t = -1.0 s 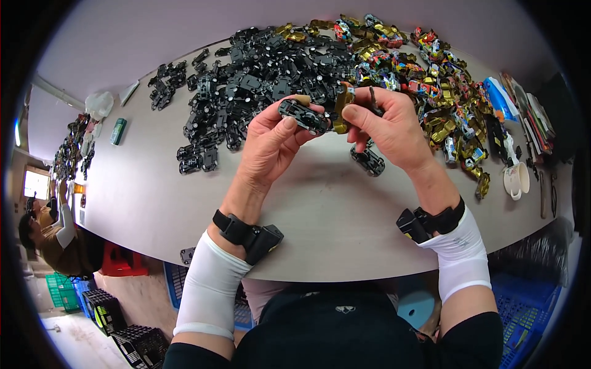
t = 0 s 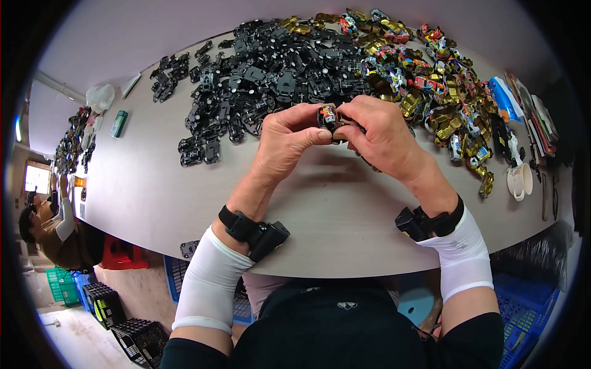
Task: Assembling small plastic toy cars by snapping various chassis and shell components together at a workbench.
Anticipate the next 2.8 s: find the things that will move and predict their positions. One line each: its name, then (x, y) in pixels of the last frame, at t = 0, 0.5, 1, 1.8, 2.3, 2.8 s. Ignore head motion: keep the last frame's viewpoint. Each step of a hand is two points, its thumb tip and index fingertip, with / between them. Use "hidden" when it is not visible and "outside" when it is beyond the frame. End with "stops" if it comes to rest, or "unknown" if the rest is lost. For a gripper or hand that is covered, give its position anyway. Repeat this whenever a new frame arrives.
black toy car chassis: (326, 118) (329, 126) (312, 123) stops
left hand: (330, 134)/(330, 109) (334, 135)/(334, 113) (319, 119)/(323, 110) (315, 120)/(318, 113) (324, 121)/(325, 117) (322, 122)/(325, 117)
right hand: (339, 131)/(343, 120) (337, 143)/(342, 136) (338, 128)/(335, 121) (336, 130)/(333, 131) (339, 129)/(340, 134) (342, 122)/(334, 118)

